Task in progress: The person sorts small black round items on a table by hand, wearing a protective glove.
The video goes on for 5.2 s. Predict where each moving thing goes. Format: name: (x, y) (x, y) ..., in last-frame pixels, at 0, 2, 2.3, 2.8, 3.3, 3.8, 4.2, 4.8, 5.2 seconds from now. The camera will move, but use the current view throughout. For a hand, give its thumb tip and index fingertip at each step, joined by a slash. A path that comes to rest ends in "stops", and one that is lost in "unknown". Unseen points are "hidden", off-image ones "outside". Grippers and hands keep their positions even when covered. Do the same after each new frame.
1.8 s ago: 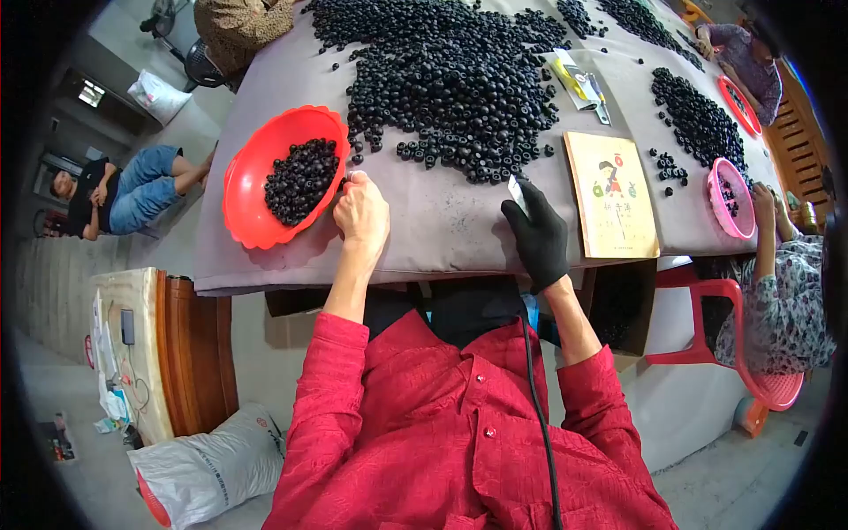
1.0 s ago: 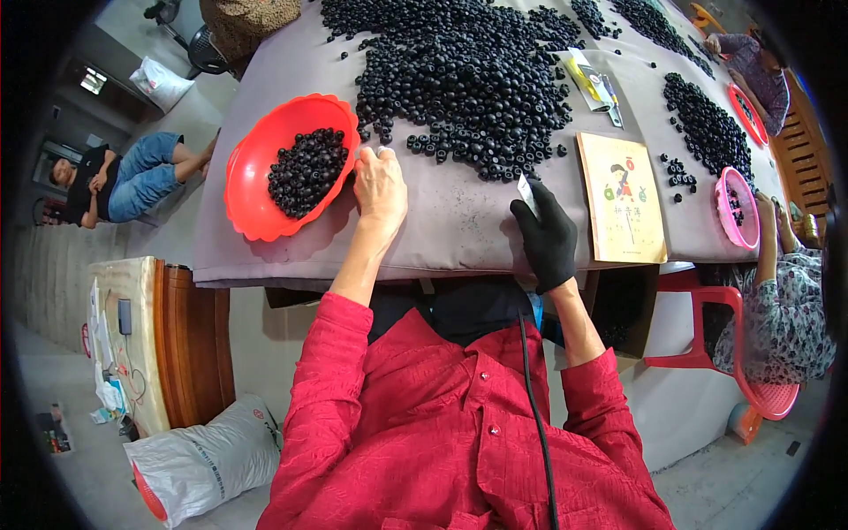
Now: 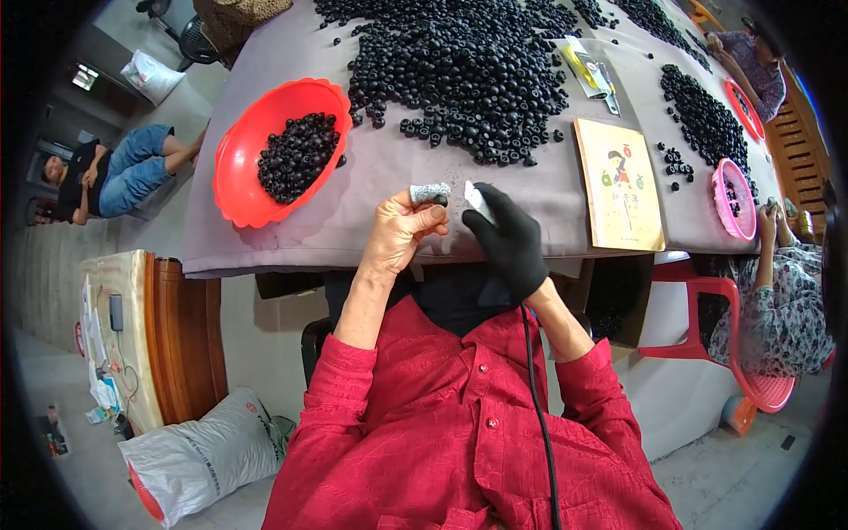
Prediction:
small blade with white wrapped handle: (476, 199) (461, 207) (457, 212) (463, 203) (473, 199) (470, 201) (473, 197) stops
small black ring-shaped piece: hidden hidden hidden hidden hidden (415, 129) (428, 162) (467, 203) (458, 207)
left hand: (440, 206)/(442, 192) (442, 205)/(449, 202) (438, 203)/(445, 202) (439, 207)/(447, 202) (351, 150)/(341, 152) (421, 136)/(409, 123) (425, 164)/(432, 156) (459, 205)/(468, 205) (450, 207)/(455, 203)
right hand: (467, 217)/(478, 187) (467, 218)/(460, 207) (465, 225)/(458, 209) (468, 217)/(463, 203) (475, 212)/(470, 202) (474, 215)/(469, 202) (474, 213)/(469, 202) (474, 209)/(473, 193) (473, 210)/(471, 192)

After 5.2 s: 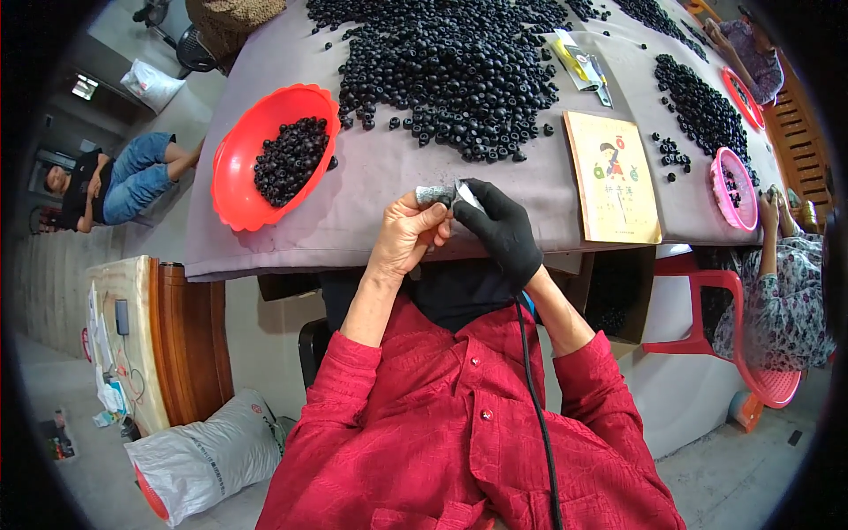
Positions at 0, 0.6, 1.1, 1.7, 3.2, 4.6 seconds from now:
small blade with white wrapped handle: (466, 195) (448, 206) (448, 207) (447, 207) (462, 201) (459, 197)
left hand: (439, 205)/(445, 200) (433, 200)/(439, 193) (434, 200)/(441, 192) (436, 202)/(445, 194) (326, 167)/(321, 150) (428, 186)/(440, 192)
right hand: (461, 206)/(460, 189) (454, 220)/(448, 200) (453, 220)/(449, 201) (455, 217)/(449, 203) (465, 212)/(459, 204) (465, 208)/(459, 200)

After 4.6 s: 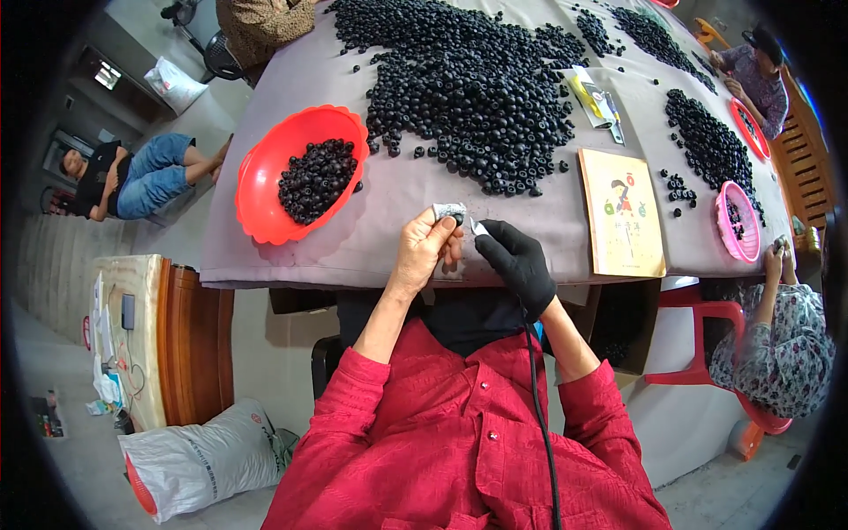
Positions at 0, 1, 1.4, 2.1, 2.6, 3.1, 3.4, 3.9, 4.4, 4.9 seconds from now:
left hand: (450, 215)/(460, 221) (460, 219)/(467, 213) (457, 218)/(465, 213) (458, 224)/(467, 222) (457, 227)/(465, 227) (455, 224)/(465, 222) (456, 223)/(464, 224) (365, 180)/(365, 169) (421, 161)/(412, 153) (437, 167)/(432, 163)

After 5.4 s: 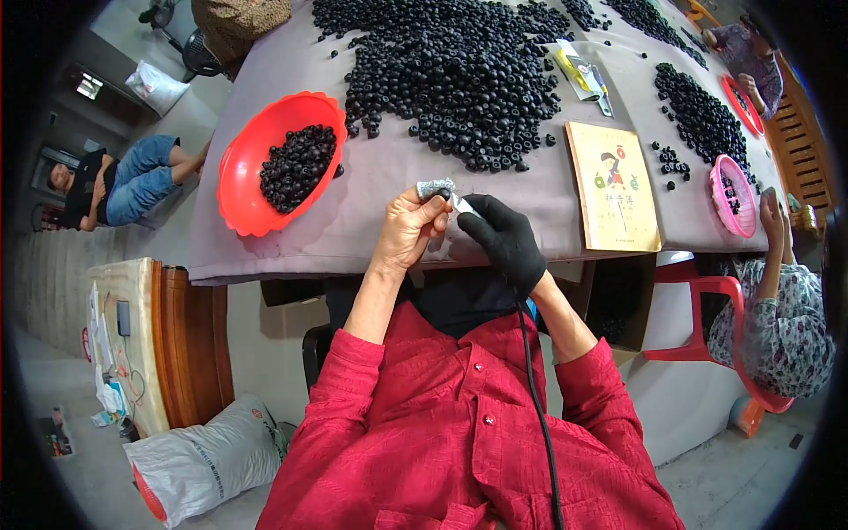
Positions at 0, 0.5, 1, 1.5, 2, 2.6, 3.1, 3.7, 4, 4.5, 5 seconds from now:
small black ring-shaped piece: (444, 193) (442, 198) (443, 199) (439, 201) (442, 198) (443, 201) (442, 201) (440, 197) (355, 177) hidden hidden
small black ring-shaped piece: (413, 131) (413, 131) (413, 131) (413, 131) (413, 131) (413, 131) (413, 131) (413, 131) (413, 131) (411, 134) (401, 143)
left hand: (440, 195)/(446, 192) (443, 198)/(452, 197) (443, 200)/(452, 199) (442, 202)/(451, 201) (438, 200)/(449, 196) (442, 201)/(451, 200) (437, 200)/(446, 197) (435, 196)/(445, 196) (362, 176)/(363, 165) (414, 144)/(408, 133) (413, 149)/(412, 135)

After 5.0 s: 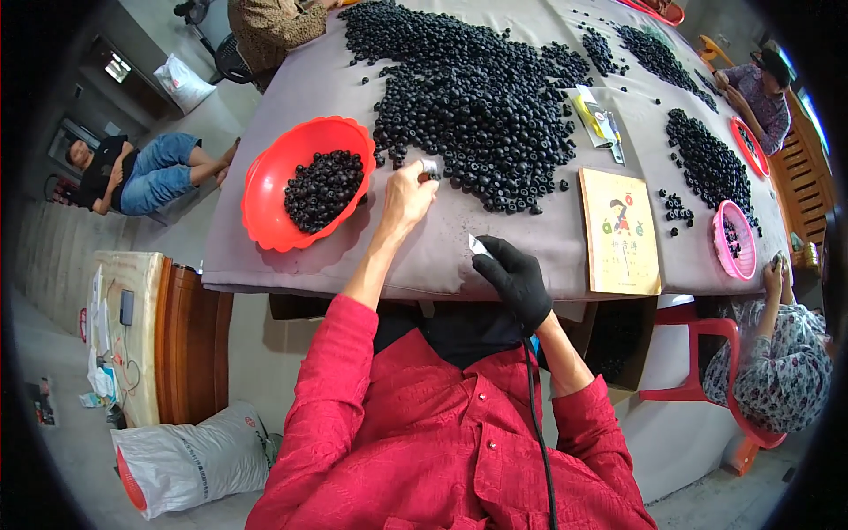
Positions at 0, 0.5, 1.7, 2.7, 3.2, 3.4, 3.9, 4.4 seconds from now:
small black ring-shaped piece: (424, 178) (470, 234) (457, 237) stops
left hand: (435, 184)/(434, 171) (475, 241)/(481, 224) (455, 235)/(461, 232) (458, 237)/(466, 233) stops

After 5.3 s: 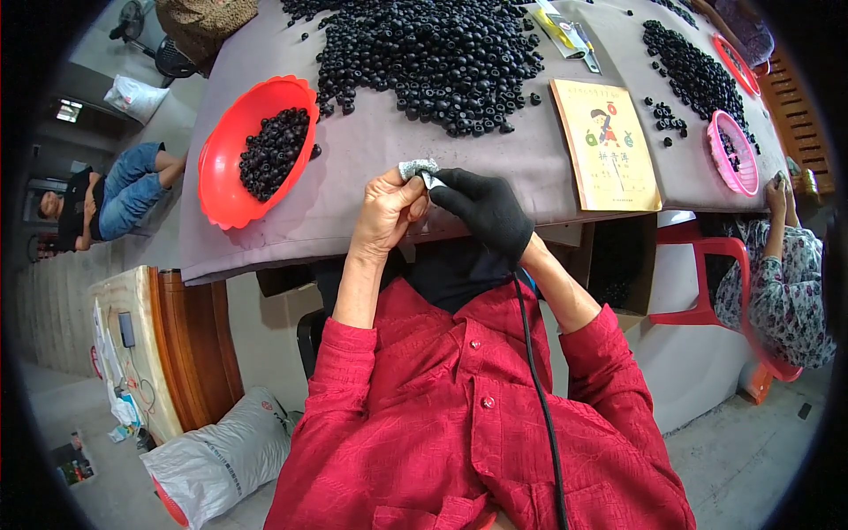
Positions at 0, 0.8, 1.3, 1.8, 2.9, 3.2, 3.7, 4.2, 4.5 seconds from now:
small black ring-shaped piece: (420, 174) (420, 174) (420, 173) hidden (422, 174) (421, 173) (421, 171) (363, 161) hidden

